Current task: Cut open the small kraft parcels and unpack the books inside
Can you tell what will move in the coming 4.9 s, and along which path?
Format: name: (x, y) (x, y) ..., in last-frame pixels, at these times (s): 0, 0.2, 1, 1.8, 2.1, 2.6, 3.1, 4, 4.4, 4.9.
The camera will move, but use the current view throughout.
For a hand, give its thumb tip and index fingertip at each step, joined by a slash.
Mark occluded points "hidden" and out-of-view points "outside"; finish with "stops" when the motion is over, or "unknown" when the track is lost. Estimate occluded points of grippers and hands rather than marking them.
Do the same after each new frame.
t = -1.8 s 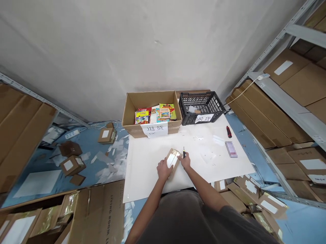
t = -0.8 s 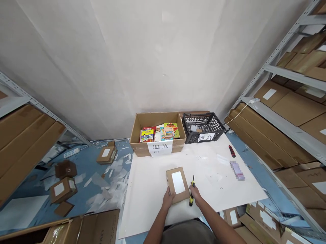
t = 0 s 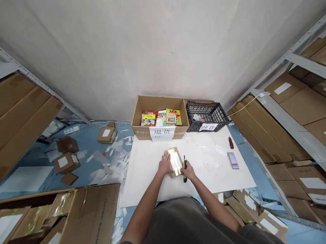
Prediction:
small kraft cardboard parcel: (175, 162) (174, 162) (175, 162) (173, 162) (171, 163) (168, 164) (168, 165) (169, 165) (169, 164) (177, 167)
yellow and black utility knife: (185, 169) (178, 156) (178, 164) (190, 171) (186, 167) (185, 167) (187, 170) (183, 173) (201, 170) (182, 153)
left hand: (175, 172)/(170, 154) (175, 174)/(171, 155) (172, 175)/(170, 155) (179, 177)/(179, 163) (177, 175)/(179, 167) (172, 175)/(175, 165) (173, 177)/(175, 167) (173, 166)/(173, 157) (173, 166)/(172, 156) (174, 175)/(170, 164)
right hand: (182, 168)/(183, 161) (176, 158)/(177, 151) (171, 163)/(172, 154) (184, 165)/(190, 163) (181, 164)/(186, 159) (185, 166)/(185, 166) (188, 168)/(189, 165) (183, 174)/(183, 171) (199, 171)/(200, 170) (178, 153)/(182, 151)

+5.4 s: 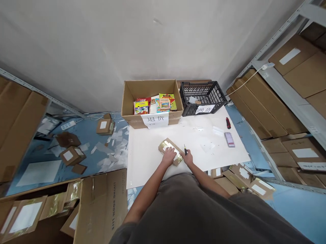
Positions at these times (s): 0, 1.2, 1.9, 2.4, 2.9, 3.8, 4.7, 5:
yellow and black utility knife: (186, 152) (191, 161) (185, 162) (184, 160) (185, 157) (195, 150) stops
left hand: (173, 158)/(176, 156) (172, 157)/(172, 146) (173, 156)/(170, 144) (173, 153)/(170, 145) (174, 152)/(170, 145) (177, 149)/(171, 143) (161, 151)/(157, 146) (166, 154)/(167, 149)
right hand: (181, 153)/(185, 152) (188, 158)/(191, 164) (184, 162)/(182, 160) (183, 162)/(183, 158) (182, 159)/(185, 153) (197, 145)/(194, 148) (176, 138)/(180, 134) (173, 152)/(176, 141)

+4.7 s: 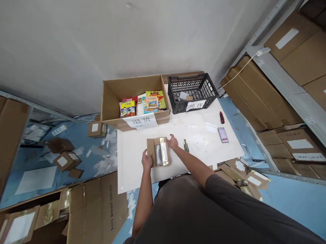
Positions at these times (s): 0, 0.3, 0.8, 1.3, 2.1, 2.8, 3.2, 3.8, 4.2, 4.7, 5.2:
small kraft cardboard parcel: (158, 152) (158, 152) (163, 152) (154, 154) (152, 149) (151, 151) (152, 151) (133, 156) (128, 159) stops
translucent white wrapping sheet: (159, 155) (159, 155) (159, 155) (159, 155) (159, 155) (151, 153) (146, 153) (161, 153) (164, 153) (166, 149) (166, 150)
left hand: (150, 154)/(146, 149) (155, 157)/(156, 152) (161, 159)/(160, 156) (161, 166)/(155, 156) (158, 164)/(155, 164) (155, 164)/(153, 165) (152, 165)/(149, 165) (134, 169)/(131, 171) (131, 172)/(128, 167) (163, 161)/(161, 157) (164, 157)/(163, 154)
right hand: (165, 140)/(170, 135) (163, 154)/(166, 142) (172, 152)/(174, 154) (163, 151)/(165, 152) (153, 142)/(147, 137) (152, 150)/(146, 143) (151, 150)/(149, 146) (165, 146)/(167, 142) (166, 149)/(163, 142) (160, 153)/(166, 147) (166, 153)/(165, 149)

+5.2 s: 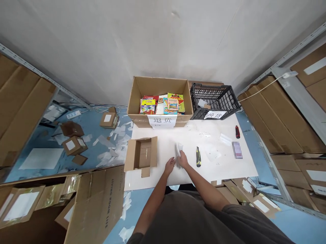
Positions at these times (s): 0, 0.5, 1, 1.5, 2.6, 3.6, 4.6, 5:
black paperback book: hidden (182, 156) (182, 156) (189, 155) (189, 155) (191, 152) (191, 140) (190, 145)
translucent white wrapping sheet: (179, 154) (181, 156) (173, 157) (177, 156) (185, 157) stops
left hand: (175, 160)/(174, 157) (173, 157)/(173, 158) (164, 161)/(165, 162) (156, 162)/(158, 162) (163, 163)/(159, 162) (186, 159)/(183, 151) (195, 153)/(187, 135) (183, 157)/(178, 135)
right hand: (178, 157)/(178, 153) (186, 157)/(188, 153) (178, 159)/(177, 158) (197, 158)/(196, 155) unknown

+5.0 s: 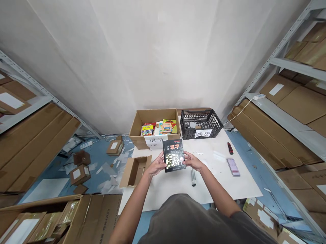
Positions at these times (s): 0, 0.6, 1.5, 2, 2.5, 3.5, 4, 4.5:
black paperback book: (174, 155) (173, 151) (176, 150) (178, 151) (174, 149) (153, 129) stops
left hand: (167, 165)/(165, 148) (177, 161)/(172, 148) (173, 159)/(169, 148) (177, 159)/(173, 145) (174, 155)/(166, 143) (144, 136)/(142, 131) (167, 170)/(165, 164) (172, 184)/(172, 181)
right hand: (183, 163)/(182, 151) (179, 165)/(176, 152) (182, 161)/(181, 149) (189, 159)/(188, 149) (186, 151)/(184, 145) (162, 134)/(164, 131) (194, 163)/(193, 159) (203, 182)/(201, 181)

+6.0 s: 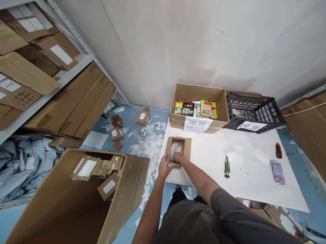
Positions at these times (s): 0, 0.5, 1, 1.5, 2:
small kraft cardboard parcel: (178, 150) (177, 150) (196, 149) (264, 173) outside
left hand: (173, 166)/(172, 160) (168, 163)/(171, 161) (188, 163)/(191, 163) (253, 184)/(257, 186) outside
right hand: (169, 155)/(170, 154) (180, 168)/(180, 162) (201, 167)/(199, 165) (266, 196)/(264, 193) outside

